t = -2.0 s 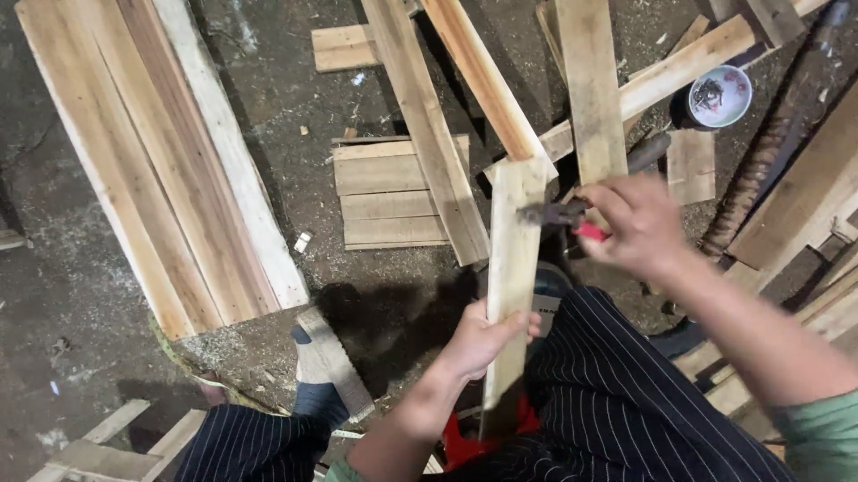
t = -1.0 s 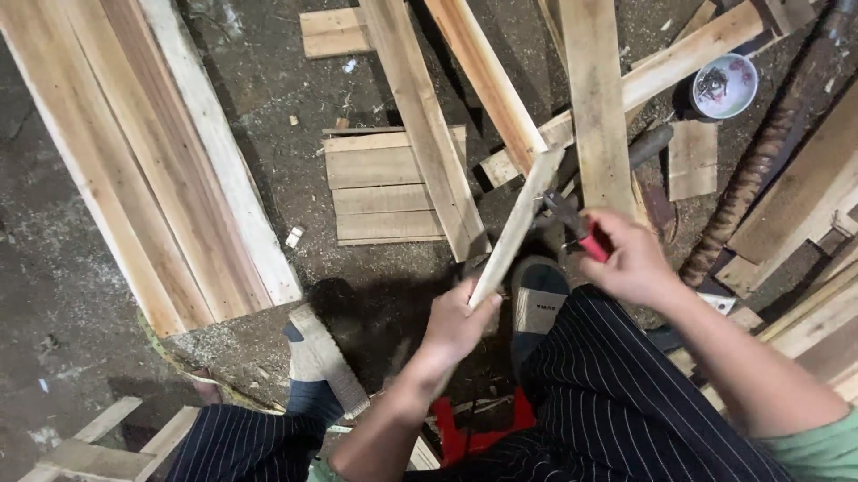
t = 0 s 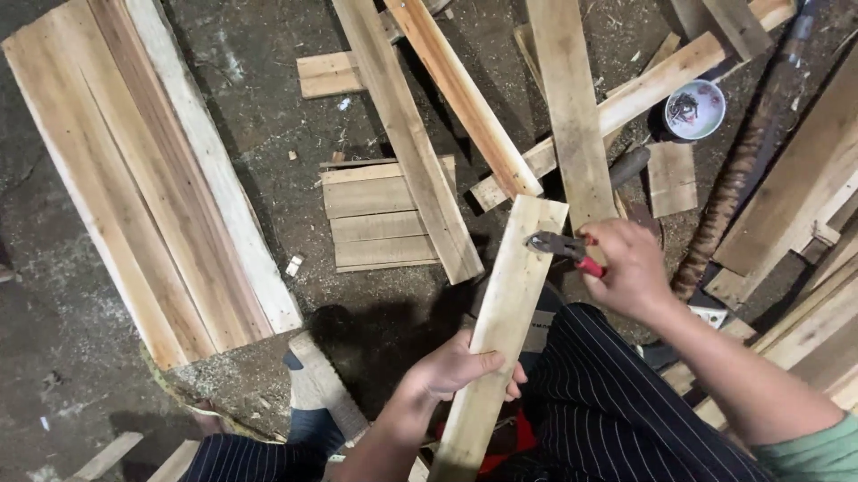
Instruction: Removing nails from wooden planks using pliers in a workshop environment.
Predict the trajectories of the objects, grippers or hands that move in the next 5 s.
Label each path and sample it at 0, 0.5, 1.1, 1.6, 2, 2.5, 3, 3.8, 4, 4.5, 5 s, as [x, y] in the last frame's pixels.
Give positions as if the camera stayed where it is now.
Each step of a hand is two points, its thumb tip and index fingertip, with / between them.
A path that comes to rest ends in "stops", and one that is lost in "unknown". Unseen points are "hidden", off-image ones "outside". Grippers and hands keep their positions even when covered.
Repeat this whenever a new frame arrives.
short pale wooden plank: [500, 335] [429, 305] [402, 295] [407, 296] [408, 296] [412, 293] [410, 264] [675, 124] [784, 205] [811, 227] [785, 252]
red-handled pliers: [572, 252] [724, 164] [697, 145] [696, 148] [698, 151] [738, 319] [760, 332] stops
left hand: [508, 357]/[518, 361] [438, 305]/[449, 306] [405, 283]/[421, 275] [411, 283]/[424, 275] [414, 282]/[426, 276] [416, 278]/[437, 272] [434, 273]/[434, 252] [505, 237]/[488, 211] [442, 245]/[413, 237] [455, 251]/[435, 249] [432, 234]/[439, 255]
right hand: [592, 262]/[576, 234] [695, 195]/[732, 171] [674, 176]/[689, 163] [669, 167]/[700, 154] [664, 168]/[700, 154] [740, 289]/[752, 304] [648, 246]/[662, 234] [651, 226]/[646, 235] [785, 238]/[771, 247] [753, 240]/[790, 238] [568, 206]/[627, 166]

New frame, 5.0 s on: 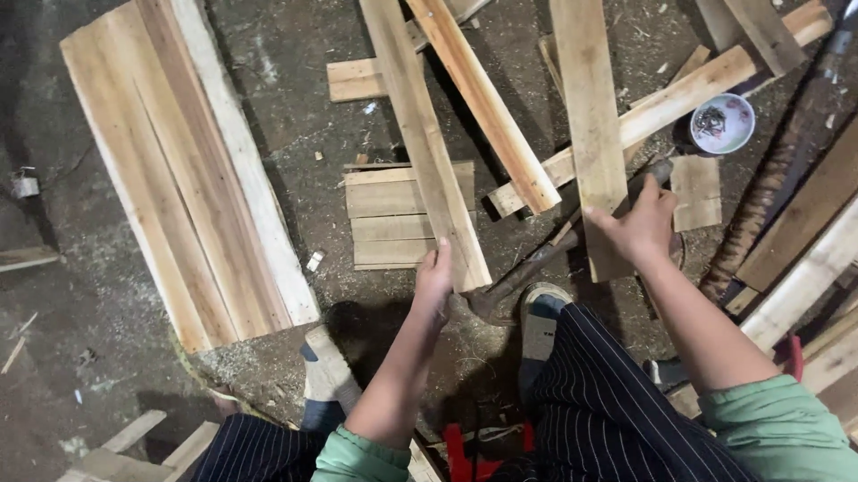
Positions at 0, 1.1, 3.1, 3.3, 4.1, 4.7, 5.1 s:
U-shaped wooden frame: [422, 134] [487, 62] [472, 210] [479, 210] [494, 209] [491, 211] [502, 224]
left hand: [449, 237]/[455, 258] [417, 359]/[434, 372] [356, 113]/[290, 119] unknown
right hand: [586, 216]/[648, 177] [652, 247]/[647, 273] [611, 294]/[611, 286] [613, 294]/[615, 281] [788, 412]/[789, 418] [791, 400]/[789, 405] [788, 369]/[806, 370]

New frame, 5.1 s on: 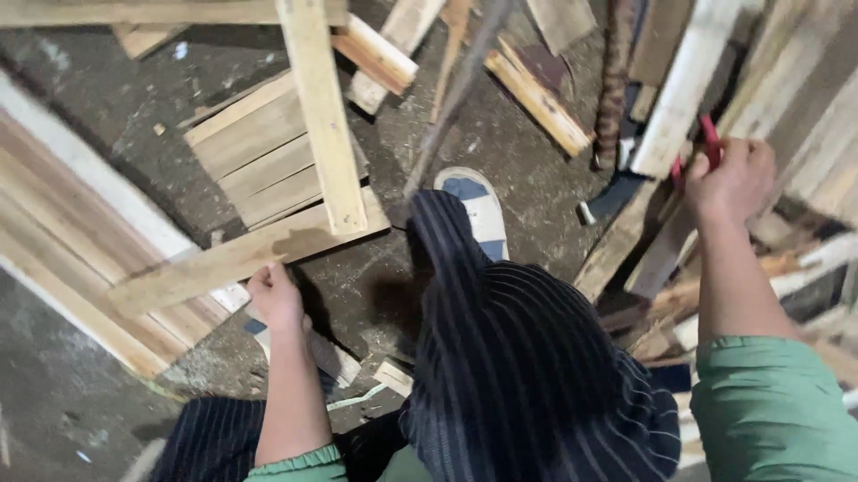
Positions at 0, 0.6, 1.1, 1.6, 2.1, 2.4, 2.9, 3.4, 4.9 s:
red-handled pliers: [701, 145] [748, 125] [411, 174] [366, 185] [378, 182] [401, 194] [368, 206] [328, 203] [478, 178]
U-shaped wooden frame: [323, 107] [345, 118] [355, 109] [355, 102] [362, 102] [355, 107] [341, 106] [260, 115] [320, 65]
left hand: [272, 265]/[272, 268] [292, 257]/[312, 262] [284, 260]/[302, 263] [264, 259]/[285, 259] [270, 253]/[285, 251] [258, 257]/[260, 254] [236, 261]/[234, 257] [97, 278]/[134, 239] [311, 194]/[209, 183]
right hand: [706, 157]/[723, 150] [783, 95]/[798, 90] [453, 173]/[442, 159] [393, 197]/[396, 178] [417, 208]/[412, 187] [444, 214]/[437, 197] [412, 222]/[409, 206] [380, 229]/[393, 210] [494, 214]/[503, 199]

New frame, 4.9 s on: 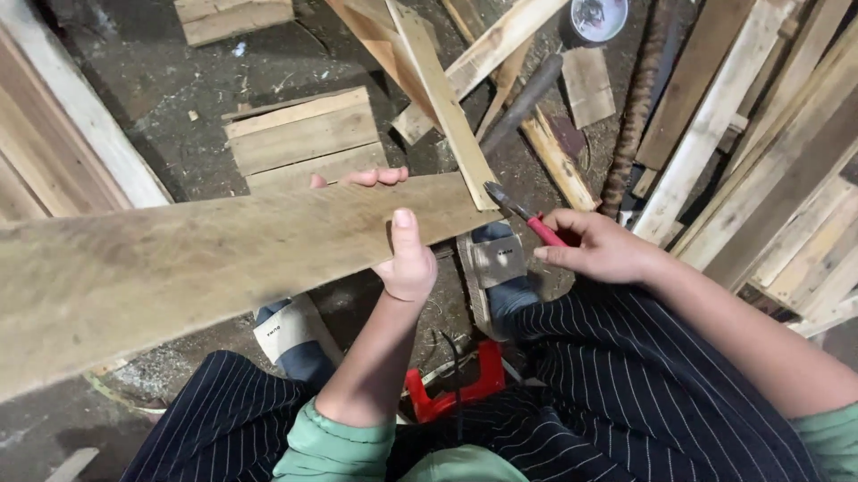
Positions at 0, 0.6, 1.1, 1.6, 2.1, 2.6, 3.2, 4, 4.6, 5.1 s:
red-handled pliers: [532, 222] [543, 219] [554, 222] [554, 218] [553, 220] [543, 219] [556, 224] [575, 225] [575, 232] [577, 235]
U-shaped wooden frame: [442, 102] [488, 89] [503, 93] [495, 93] [467, 102] [453, 108] [473, 107] [487, 97] [500, 115] [497, 119]
left hand: [402, 210]/[308, 183] [418, 303]/[313, 187] [459, 265]/[352, 203] [449, 262]/[358, 206] [404, 273]/[323, 212] [448, 312]/[433, 299] [422, 256]/[400, 242] [439, 245]/[417, 258] [447, 256]/[425, 269] [468, 268]/[438, 247]
right hand: [536, 256]/[543, 245] [551, 248]/[558, 244] [557, 270]/[563, 248] [562, 259]/[579, 232] [566, 255]/[574, 227] [553, 252]/[550, 232] [564, 256]/[565, 238] [572, 255]/[581, 242] [572, 261]/[583, 249] [571, 254]/[587, 246]

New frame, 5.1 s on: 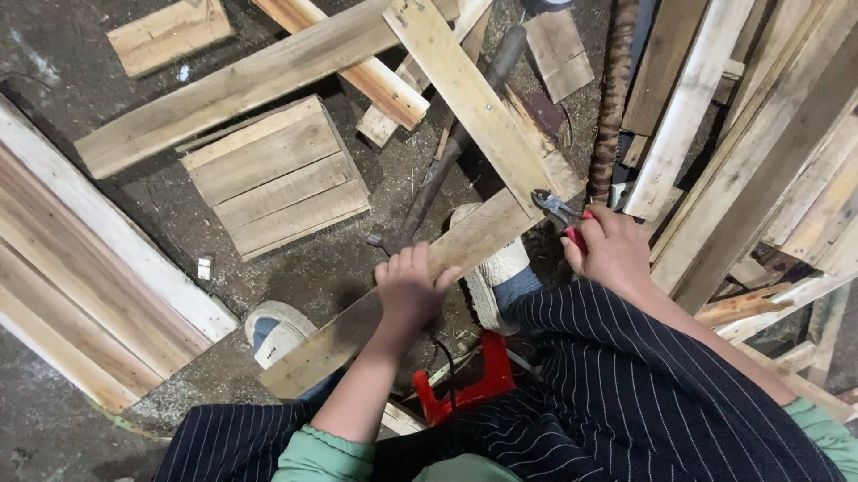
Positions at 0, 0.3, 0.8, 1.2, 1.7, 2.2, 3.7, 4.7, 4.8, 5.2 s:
left hand: [457, 269]/[424, 251] [453, 260]/[424, 264] [457, 256]/[425, 267] [453, 259]/[422, 262] [446, 258]/[417, 266] [451, 257]/[422, 265] [497, 260]/[469, 216] [484, 259]/[460, 213] [484, 260]/[460, 214] [479, 266]/[457, 218]
right hand: [565, 239]/[580, 228] [566, 247]/[590, 212] [570, 267]/[587, 239] [584, 270]/[587, 244] [570, 242]/[571, 234] [568, 240]/[578, 230] [580, 240]/[587, 227] [556, 243]/[565, 246] [568, 239]/[579, 240] [569, 240]/[577, 199]

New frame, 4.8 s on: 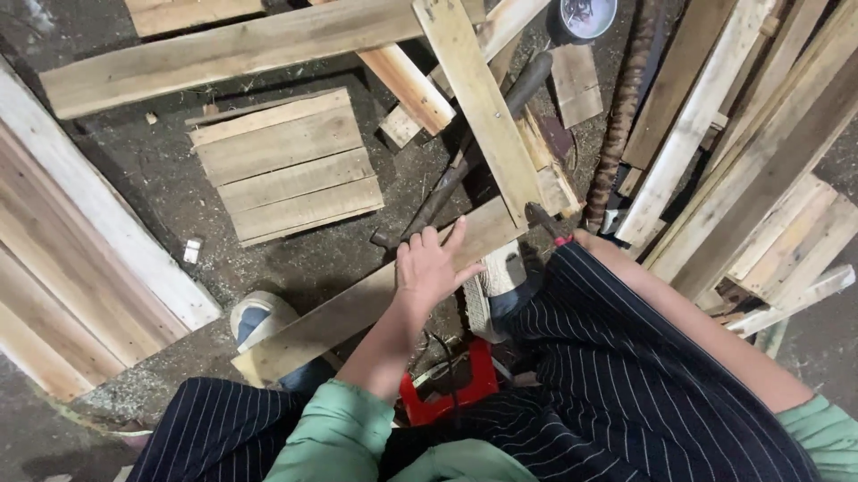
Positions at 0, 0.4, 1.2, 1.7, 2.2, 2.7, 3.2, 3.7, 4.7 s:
red-handled pliers: [552, 230] [560, 225] [558, 231] [552, 233] [546, 236] [562, 219] [592, 213] [554, 176] [479, 131]
U-shaped wooden frame: [483, 110] [474, 108] [478, 115] [479, 119] [479, 115] [479, 113] [472, 110] [472, 110] [453, 122]
left hand: [482, 266]/[464, 219] [476, 271]/[459, 222] [458, 236]/[436, 248] [457, 234]/[435, 247] [460, 247]/[438, 247] [459, 253]/[438, 248] [464, 268]/[454, 251] [407, 286]/[425, 293] [334, 295]/[335, 292]
right hand: [562, 252]/[570, 255] [564, 254]/[575, 216] [555, 252]/[572, 230] [546, 264]/[561, 245] [536, 271]/[563, 240] [587, 221]/[595, 211] [604, 228]/[603, 194] [537, 193]/[551, 196] [460, 154]/[472, 155]

